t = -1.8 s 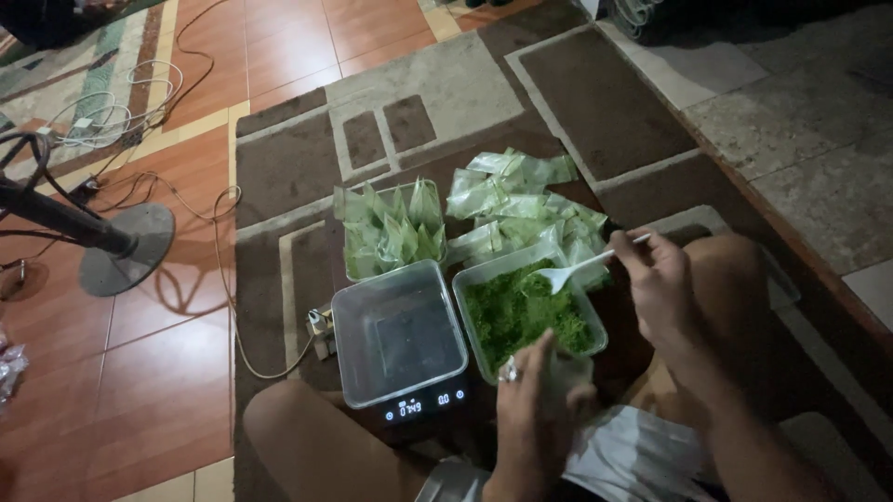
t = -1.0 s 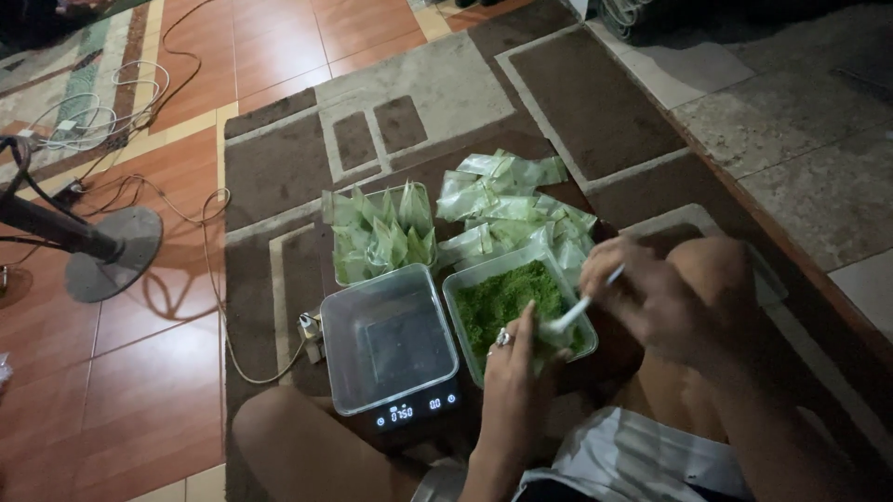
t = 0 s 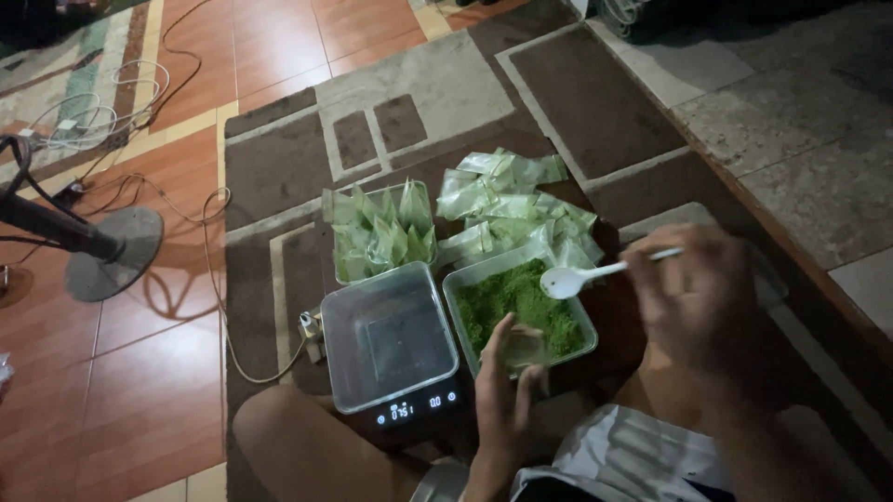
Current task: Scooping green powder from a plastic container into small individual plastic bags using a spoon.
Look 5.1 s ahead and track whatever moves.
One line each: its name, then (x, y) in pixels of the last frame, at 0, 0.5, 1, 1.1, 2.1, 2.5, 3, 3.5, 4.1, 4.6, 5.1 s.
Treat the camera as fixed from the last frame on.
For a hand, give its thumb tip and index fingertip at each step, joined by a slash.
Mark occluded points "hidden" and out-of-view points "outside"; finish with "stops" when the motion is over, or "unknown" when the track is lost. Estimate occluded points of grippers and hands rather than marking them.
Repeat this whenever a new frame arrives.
white plastic spoon: (606, 269) (539, 284) (552, 275) (566, 274) (568, 338) (582, 317) (585, 307) (587, 306) (569, 308) (598, 267) (552, 349)
small clear plastic bag: (525, 354) (503, 381) (505, 366) (514, 365) (541, 356) (528, 352) (489, 371) (486, 374) (479, 367) (516, 350) (533, 348)
left hand: (538, 368)/(512, 319) (483, 371)/(476, 318) (516, 376)/(495, 329) (532, 379)/(504, 328) (559, 371)/(526, 313) (543, 374)/(515, 311) (477, 363)/(459, 307) (511, 372)/(481, 311) (510, 353)/(499, 331) (544, 348)/(505, 290) (557, 355)/(521, 279)
right hand: (629, 253)/(634, 255) (549, 282)/(556, 276) (580, 257)/(581, 263) (599, 252)/(595, 256) (576, 354)/(579, 345) (602, 314)/(608, 313) (588, 297)/(594, 294) (602, 287)/(606, 288) (586, 289)/(589, 295) (634, 231)/(630, 240) (561, 356)/(559, 352)

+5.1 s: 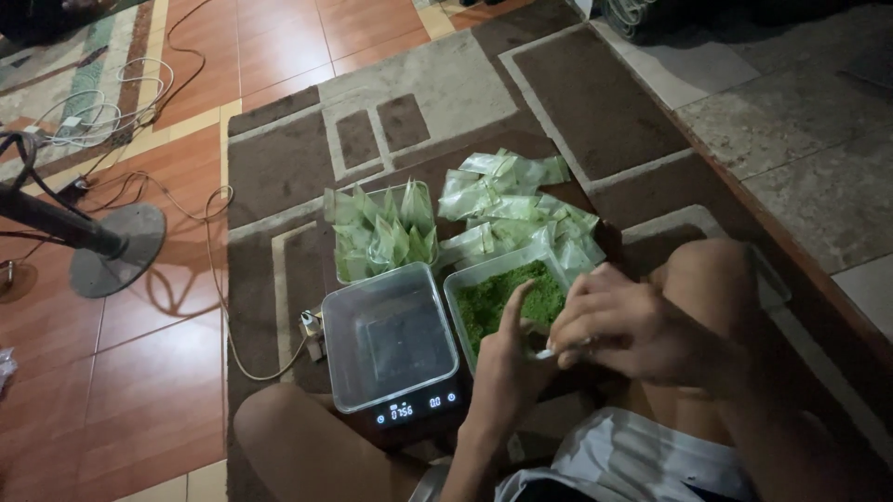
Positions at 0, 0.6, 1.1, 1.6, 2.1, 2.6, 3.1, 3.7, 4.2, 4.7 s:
white plastic spoon: (555, 350) (560, 347) (622, 257) (595, 288) (593, 289) (592, 292) (592, 294) (588, 305) stops
small clear plastic bag: (536, 349) (539, 344) (486, 341) (434, 335) (400, 322) (432, 321) (432, 328) (436, 331) (331, 233) (359, 208)
left hand: (560, 355)/(525, 278) (570, 352)/(538, 280) (505, 324)/(468, 265) (475, 323)/(422, 266) (440, 309)/(389, 265) (463, 336)/(401, 267) (410, 329)/(389, 294) (424, 329)/(433, 328) (328, 233)/(330, 228) (362, 205)/(359, 175)
right hand: (564, 357)/(563, 353) (560, 354)/(562, 349) (685, 239)/(676, 240) (632, 266)/(622, 271) (629, 271)/(622, 270) (627, 271)/(621, 270) (625, 269)/(618, 276) (615, 275)/(609, 281) (615, 273)/(609, 282) (599, 283)/(603, 271)

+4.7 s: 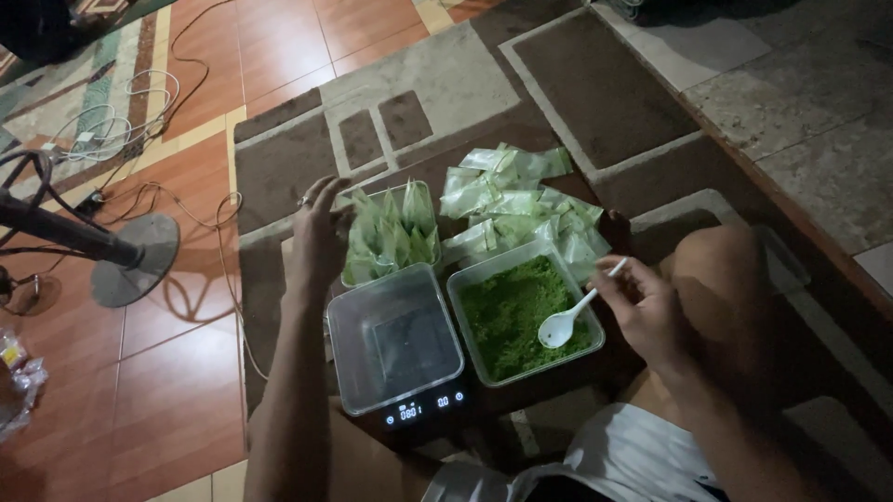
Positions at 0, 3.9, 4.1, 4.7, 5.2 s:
white plastic spoon: (579, 305) (545, 306) stops
small clear plastic bag: (350, 216) (310, 229) stops
small clear plastic bag: hidden (569, 251) (564, 249) (635, 210) (567, 425)
right hand: (593, 279)/(598, 266) (579, 246)/(581, 233) (574, 257)/(571, 240) (689, 226)/(688, 204) (613, 418)/(608, 387)

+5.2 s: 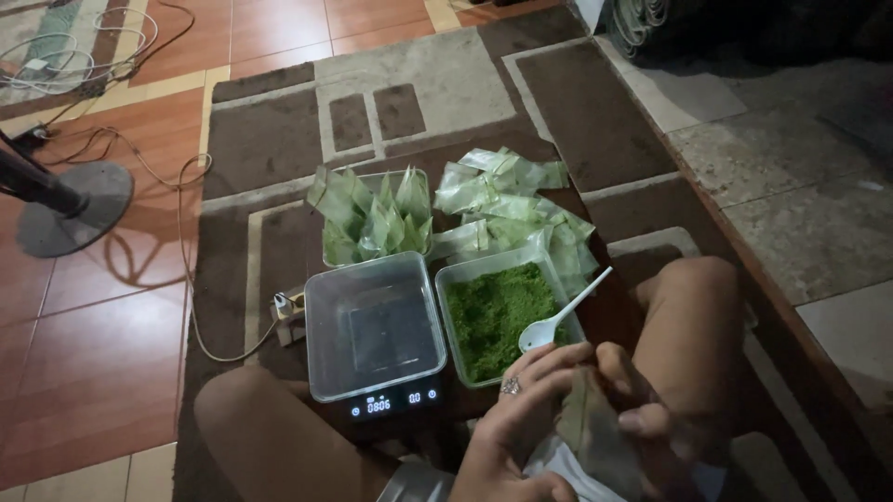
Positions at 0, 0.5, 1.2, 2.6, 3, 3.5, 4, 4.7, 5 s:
white plastic spoon: (564, 311) (564, 311) (564, 311) (572, 304) (558, 307) (554, 307) (602, 293) (606, 378) (624, 363)
small clear plastic bag: (593, 425) (600, 442) (529, 404) (508, 397) (497, 390) (502, 384) (529, 369) (540, 385) (544, 378)
left hand: (584, 490)/(588, 387) outside/(597, 410) (521, 423)/(525, 361) (523, 417)/(506, 366) (514, 413)/(490, 357) (525, 407)/(494, 351) (552, 388)/(517, 338) (561, 396)/(548, 351) (559, 399)/(543, 352)
right hand: (627, 425)/(623, 394) (609, 426)/(590, 383) (603, 385)/(587, 351) (581, 295)/(585, 297) (573, 293)/(575, 300) (565, 297)/(567, 311) (647, 265)/(637, 283) (625, 390)/(615, 385) (647, 388)/(643, 364)

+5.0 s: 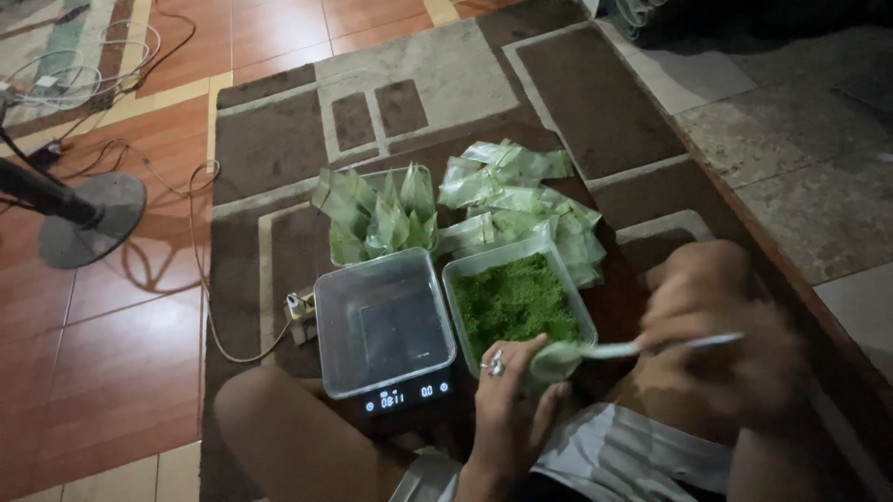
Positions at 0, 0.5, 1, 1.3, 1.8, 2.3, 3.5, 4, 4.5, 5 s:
white plastic spoon: (621, 350) (575, 275) (557, 279) (575, 283) (568, 279) (578, 270) (586, 352) (628, 275) (555, 294) (549, 288)
small clear plastic bag: (547, 368) (497, 362) (487, 360) (493, 359) (497, 353) (509, 351) (545, 364) (516, 360) (496, 366) (494, 361)
left hand: (564, 388)/(545, 342) (498, 380)/(481, 330) (490, 377)/(474, 329) (502, 374)/(485, 328) (513, 376)/(491, 328) (528, 366)/(500, 323) (559, 380)/(544, 333) (517, 370)/(501, 322) (478, 367)/(475, 317) (488, 366)/(469, 311)
right hand: (649, 374)/(644, 350) (584, 271)/(589, 270) (564, 271)/(563, 278) (594, 265)/(593, 275) (584, 269)/(582, 274) (615, 251)/(598, 264) (592, 356)/(597, 365) (685, 268)/(686, 261) (567, 280)/(565, 284) (560, 276)/(559, 289)

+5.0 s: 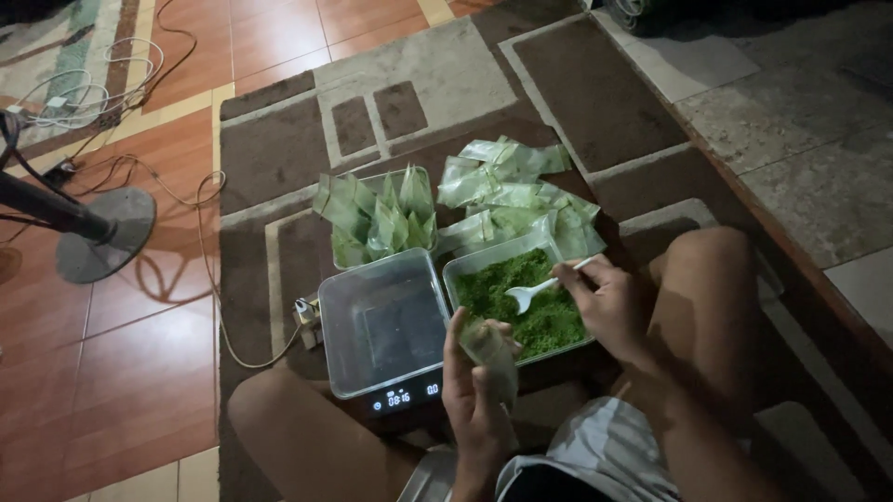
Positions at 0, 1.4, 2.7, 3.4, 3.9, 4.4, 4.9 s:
white plastic spoon: (547, 284) (576, 348) (561, 279) (546, 288) (599, 268) (577, 354) (583, 368)
small clear plastic bag: (491, 358) (542, 350) (486, 357) (474, 357) (519, 350) (541, 357) (542, 361)
left hand: (485, 363)/(466, 310) (555, 381)/(531, 313) (431, 355)/(463, 298) (439, 364)/(446, 302) (537, 363)/(500, 309) (558, 379)/(527, 316) (561, 385)/(539, 323)
right hand: (557, 273)/(557, 286) (567, 364)/(565, 363) (574, 272)/(573, 275) (553, 287)/(549, 288) (645, 235)/(631, 249) (584, 380)/(579, 373) (570, 396)/(570, 386)

